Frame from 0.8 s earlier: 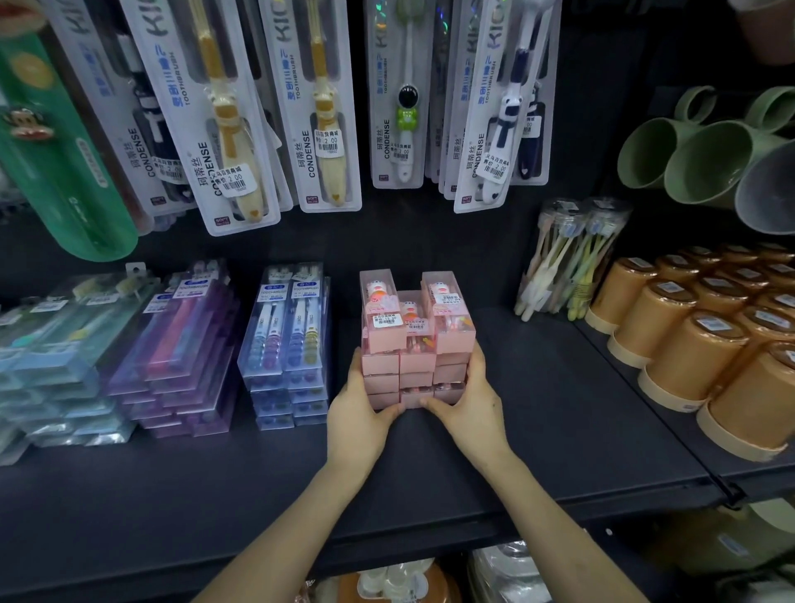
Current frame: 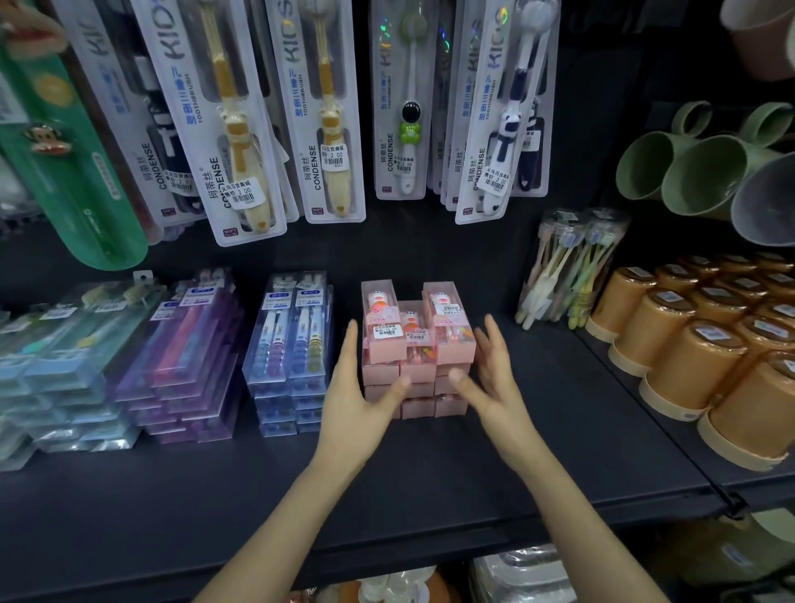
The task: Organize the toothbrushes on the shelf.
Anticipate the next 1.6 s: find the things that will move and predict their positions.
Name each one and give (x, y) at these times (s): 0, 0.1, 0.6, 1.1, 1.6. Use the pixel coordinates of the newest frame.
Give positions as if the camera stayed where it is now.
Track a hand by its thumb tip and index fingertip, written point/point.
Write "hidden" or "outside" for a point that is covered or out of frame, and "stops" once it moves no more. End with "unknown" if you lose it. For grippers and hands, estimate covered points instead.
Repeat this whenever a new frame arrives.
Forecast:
left hand: (413, 374)/(352, 314) (406, 350)/(363, 297) (388, 344)/(380, 307) (388, 343)/(379, 307) (383, 348)/(379, 311)
right hand: (447, 373)/(487, 315) (456, 350)/(467, 305) (457, 341)/(451, 311) (458, 344)/(452, 314) (439, 364)/(452, 312)

